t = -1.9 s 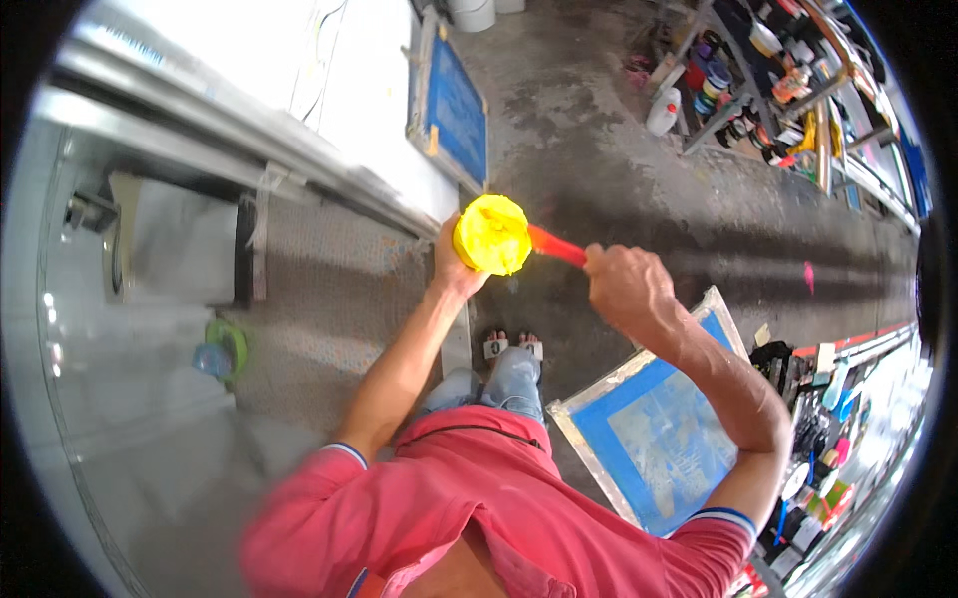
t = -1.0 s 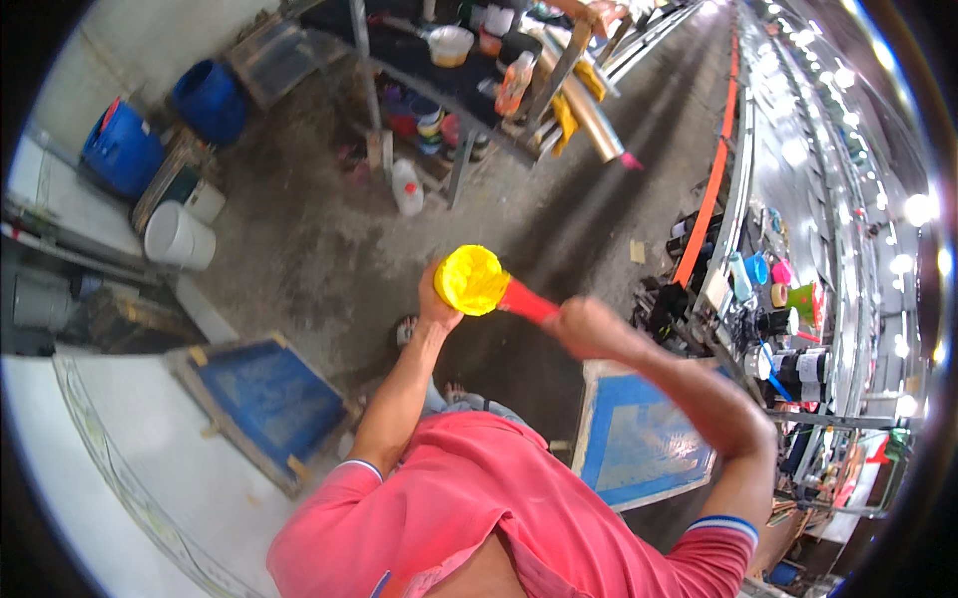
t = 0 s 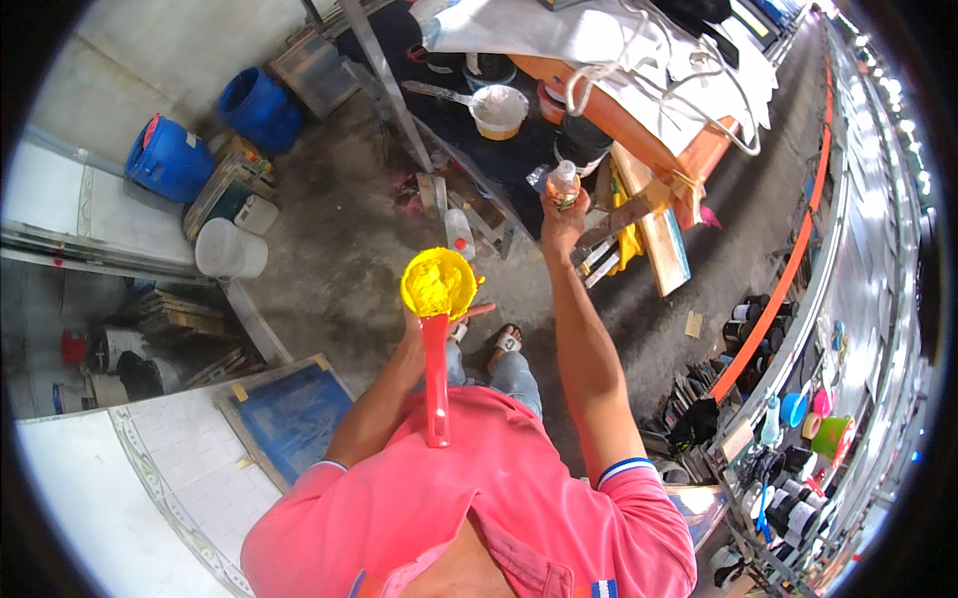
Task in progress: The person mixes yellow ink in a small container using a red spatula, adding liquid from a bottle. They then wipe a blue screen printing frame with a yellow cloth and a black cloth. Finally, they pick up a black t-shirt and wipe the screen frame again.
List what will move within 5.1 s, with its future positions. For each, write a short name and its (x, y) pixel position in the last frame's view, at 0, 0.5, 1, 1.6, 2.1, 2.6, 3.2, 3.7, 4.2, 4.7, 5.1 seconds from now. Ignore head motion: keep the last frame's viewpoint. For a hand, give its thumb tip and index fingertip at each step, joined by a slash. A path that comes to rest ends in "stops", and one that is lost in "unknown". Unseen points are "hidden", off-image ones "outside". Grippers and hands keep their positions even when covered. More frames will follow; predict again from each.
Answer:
small yellow ink container: (439, 286) (477, 258) (476, 267) (469, 266) (469, 262) (474, 259) (466, 248) (429, 269) (431, 264) (468, 265) (511, 333)
red spatula: (436, 371) (464, 342) (452, 348) (445, 346) (443, 344) (446, 342) (447, 332) (429, 342) (435, 340) (442, 325) (517, 393)
orange-labelled plastic bottle: (563, 187) (589, 307) (481, 345) (470, 344) (471, 344) (472, 342) (501, 269) (562, 151) (540, 137) (532, 133) (532, 133)
left hand: (411, 276)/(452, 259) (442, 235)/(481, 230) (454, 239)/(481, 241) (445, 239)/(475, 240) (444, 236)/(473, 239) (449, 234)/(476, 238) (439, 224)/(476, 221) (399, 253)/(433, 244) (403, 249)/(434, 240) (444, 240)/(473, 240) (492, 293)/(525, 307)
right hand: (545, 194)/(577, 186) (606, 300)/(603, 289) (517, 316)/(489, 325) (508, 310)/(479, 328) (507, 312)/(485, 323) (507, 314)/(486, 325) (526, 279)/(546, 254) (560, 151)/(598, 153) (555, 155)/(576, 153) (450, 336)/(437, 346) (538, 438)/(546, 425)

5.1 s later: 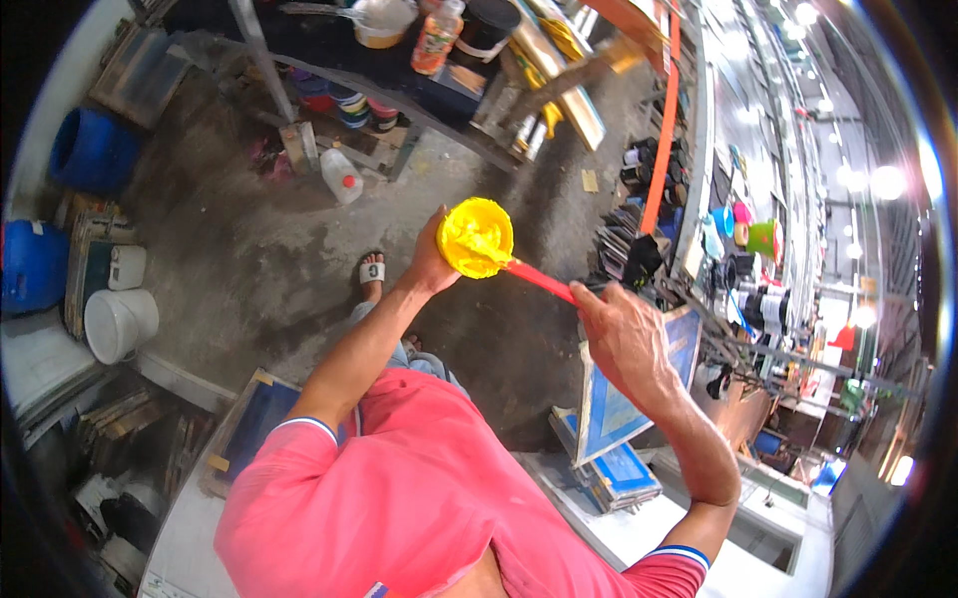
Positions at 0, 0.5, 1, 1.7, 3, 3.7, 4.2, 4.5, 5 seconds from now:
small yellow ink container: (476, 238) (520, 320) (530, 319) (521, 296) (527, 310) (519, 313) (526, 314) stops
red spatula: (542, 281) (579, 341) (580, 363) (558, 363) (588, 361) (578, 366) (588, 362) (575, 369) (597, 347)
left hand: (440, 207)/(478, 207) (512, 292)/(543, 297) (511, 281)/(549, 295) (491, 260)/(526, 269) (508, 273)/(542, 285) (505, 272)/(536, 290) (511, 275)/(544, 290) (509, 274)/(539, 288) (517, 276)/(550, 292)
right hand: (587, 312)/(584, 297) (606, 360)/(613, 352) (610, 391)/(619, 383) (575, 393)/(583, 413) (622, 389)/(625, 389) (621, 404)/(620, 391) (621, 394)/(627, 395) (612, 395)/(616, 398) (639, 381)/(641, 379)

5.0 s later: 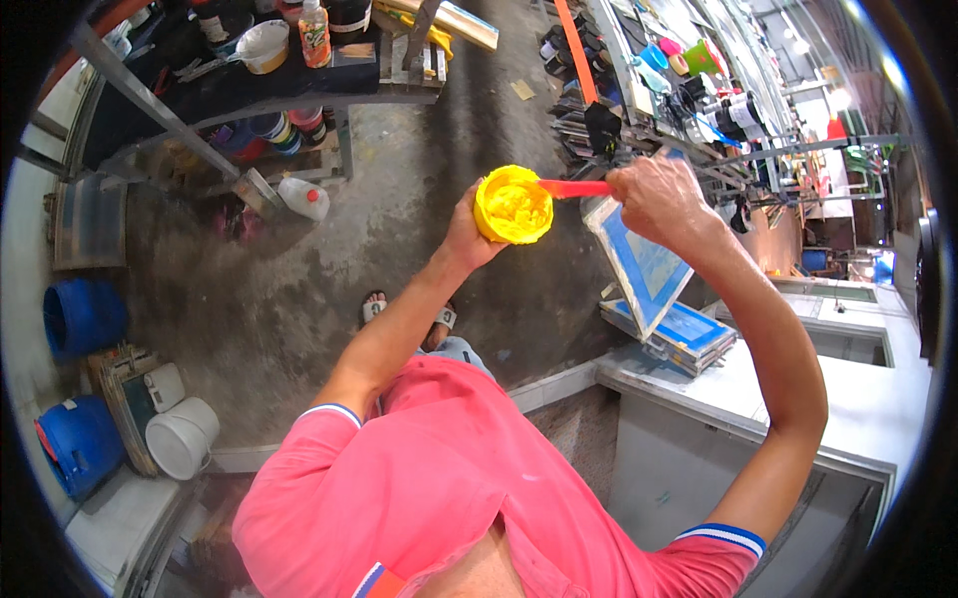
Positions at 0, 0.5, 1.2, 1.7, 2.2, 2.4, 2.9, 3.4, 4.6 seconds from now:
small yellow ink container: (513, 206) (510, 211) (506, 211) (538, 238) (574, 260) (575, 257) (597, 295) (664, 341) (734, 290)
red spatula: (575, 188) (573, 214) (577, 222) (597, 295) (649, 269) (646, 268) (659, 345) (719, 383) (753, 321)
left hand: (481, 177)/(517, 177) (479, 183)/(511, 184) (474, 184)/(511, 184) (519, 211)/(547, 214) (563, 230)/(586, 237) (564, 224)/(586, 233) (599, 267)/(614, 283) (670, 322)/(675, 338) (734, 276)/(738, 283)
right hand: (629, 197)/(631, 197) (621, 222)/(625, 220) (611, 241)/(617, 246) (602, 317)/(598, 323) (676, 288)/(678, 285) (675, 291)/(672, 281) (661, 380)/(666, 368) (713, 405)/(719, 400) (751, 341)/(755, 338)

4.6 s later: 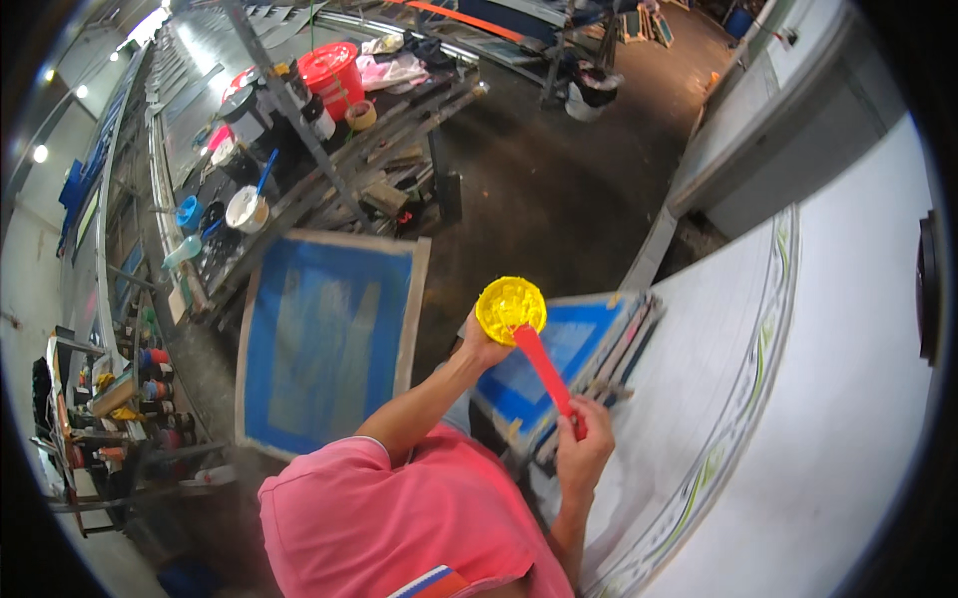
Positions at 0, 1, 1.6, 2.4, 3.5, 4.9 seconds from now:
small yellow ink container: (510, 311) (450, 140) (403, 149) (433, 128) (396, 115) (369, 97)
red spatula: (545, 371) (480, 126) (457, 138) (469, 106) (384, 63) (395, 70)
red bucket lid: (326, 61) (326, 61) (320, 62) (344, 51) (354, 44) (354, 44)
left hand: (483, 293)/(514, 286) (429, 140)/(449, 127) (390, 159)/(387, 142) (433, 133)/(416, 131) (390, 136)/(377, 122) (368, 117)/(356, 105)
right hand: (562, 419)/(571, 405) (501, 124)/(500, 125) (354, 89)/(327, 83) (358, 36)/(350, 47) (384, 36)/(378, 42) (405, 53)/(413, 56)

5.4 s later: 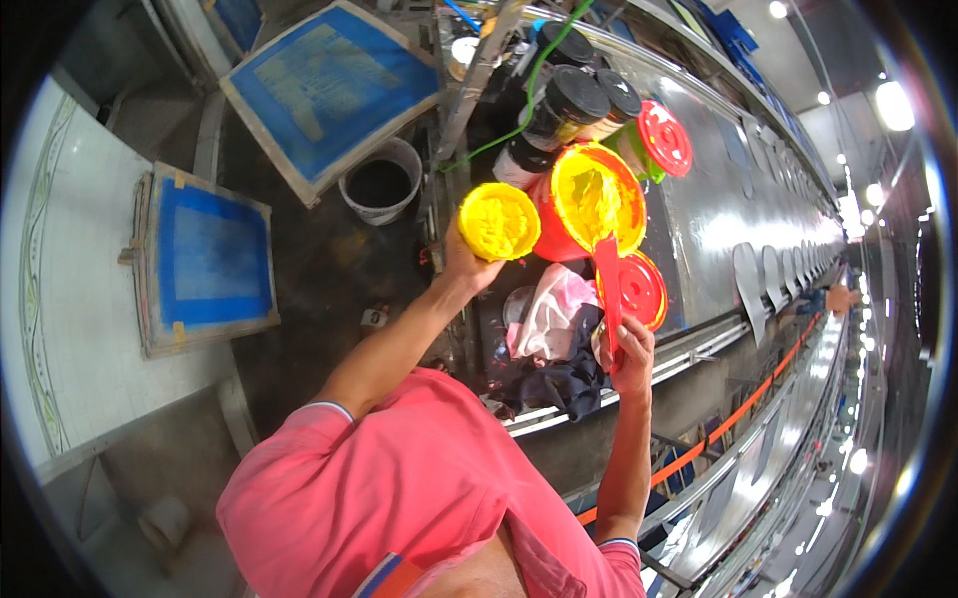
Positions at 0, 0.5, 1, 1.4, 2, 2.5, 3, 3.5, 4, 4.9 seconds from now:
small yellow ink container: (498, 223) (469, 230) (481, 265) (449, 280) (371, 327) (308, 350) (230, 270) (205, 138) (215, 51) (204, 3)
red spatula: (609, 281) (621, 268) (544, 295) (470, 357) (408, 396) (366, 406) (289, 314) (208, 139) (213, 41) outside
red bucket lid: (636, 292) (636, 292) (636, 292) (636, 292) (640, 274) (603, 197) (594, 198) (594, 198) (594, 198) hidden
left hand: (462, 203)/(493, 195) (436, 213)/(468, 203) (450, 232)/(487, 234) (429, 262)/(462, 257) (345, 319)/(378, 300) (281, 347)/(308, 317) (203, 269)/(224, 243) (184, 139)/(205, 120) (200, 49)/(218, 38) (193, 4)/outside
right hand: (620, 325)/(606, 326) (623, 310)/(619, 303) (586, 332)/(584, 321) (540, 341)/(530, 353) (664, 283)/(659, 279) (570, 223)/(578, 214) (372, 266)/(361, 282) (217, 150)/(216, 163) (215, 48)/(221, 55) outside

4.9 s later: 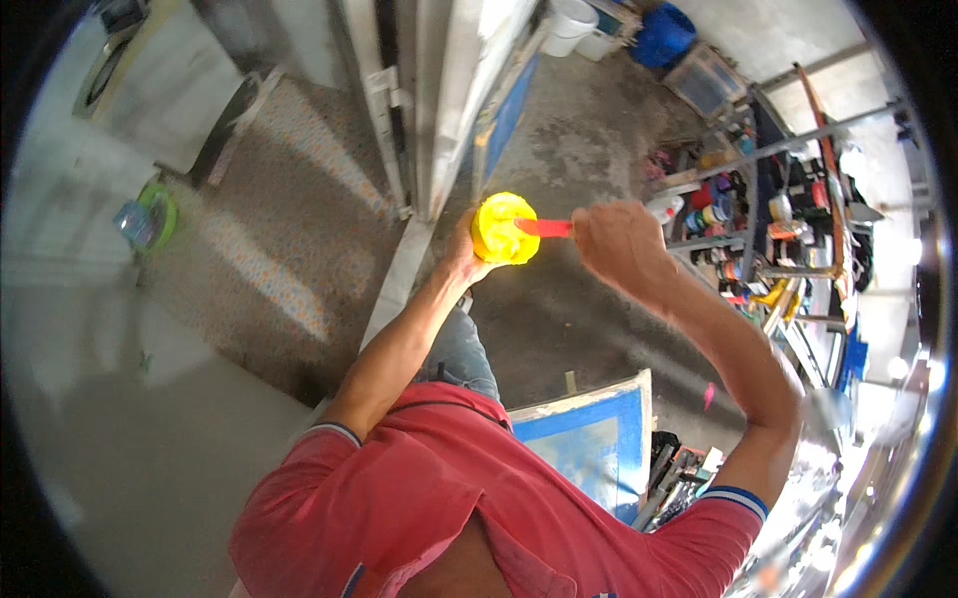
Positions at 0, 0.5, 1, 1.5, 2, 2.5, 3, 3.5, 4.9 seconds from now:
small yellow ink container: (504, 229) (628, 176) (700, 175) (725, 185) (729, 200) (727, 197) (723, 192) (723, 188) (717, 183)
red spatula: (548, 227) (671, 185) (736, 183) (759, 192) (760, 205) (760, 200) (758, 195) (758, 195) (746, 181)
left hand: (480, 201)/(511, 200) (615, 151)/(638, 161) (696, 155)/(710, 170) (721, 164)/(730, 178) (727, 181)/(736, 194) (725, 180)/(734, 193) (722, 173)/(730, 186) (722, 169)/(729, 182) (715, 162)/(724, 176)
right hand: (590, 239)/(596, 244) (703, 202)/(703, 204) (752, 197)/(752, 201) (772, 205)/(772, 211) (770, 216)/(771, 224) (771, 210)/(772, 217) (771, 204)/(770, 212) (770, 204)/(771, 214) (763, 198)/(764, 207)

